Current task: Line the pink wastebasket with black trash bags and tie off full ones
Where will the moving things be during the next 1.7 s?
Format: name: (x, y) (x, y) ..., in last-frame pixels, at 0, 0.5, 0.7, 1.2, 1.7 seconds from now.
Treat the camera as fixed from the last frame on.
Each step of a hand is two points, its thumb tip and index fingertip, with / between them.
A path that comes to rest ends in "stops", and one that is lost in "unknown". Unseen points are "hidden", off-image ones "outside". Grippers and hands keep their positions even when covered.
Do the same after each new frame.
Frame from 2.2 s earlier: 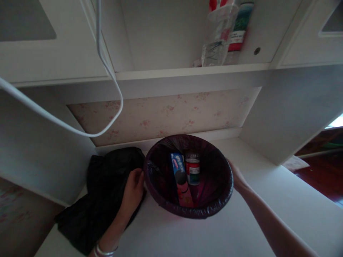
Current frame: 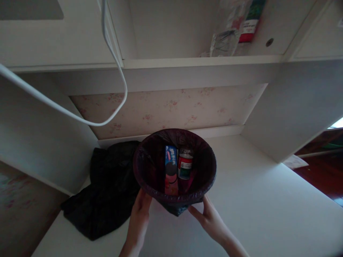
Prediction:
left hand: (151, 188)/(150, 182) (160, 204)/(167, 205) (167, 203)/(170, 211) (147, 196)/(155, 207) (159, 210)/(160, 219)
right hand: (191, 204)/(191, 188) (198, 206)/(194, 223) (186, 205)/(181, 224) (219, 180)/(223, 195) (175, 142)/(173, 144)

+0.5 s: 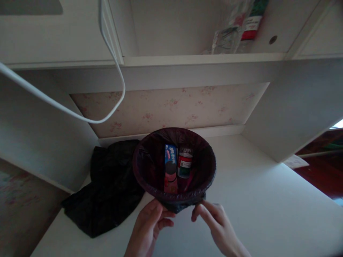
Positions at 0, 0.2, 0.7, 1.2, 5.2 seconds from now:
left hand: (160, 203)/(168, 203) (167, 201)/(170, 210) (148, 194)/(155, 205) (160, 209)/(161, 217) (142, 199)/(139, 189)
right hand: (199, 206)/(195, 222) (187, 204)/(181, 223) (220, 180)/(224, 194) (176, 141)/(174, 143) (208, 185)/(202, 176)

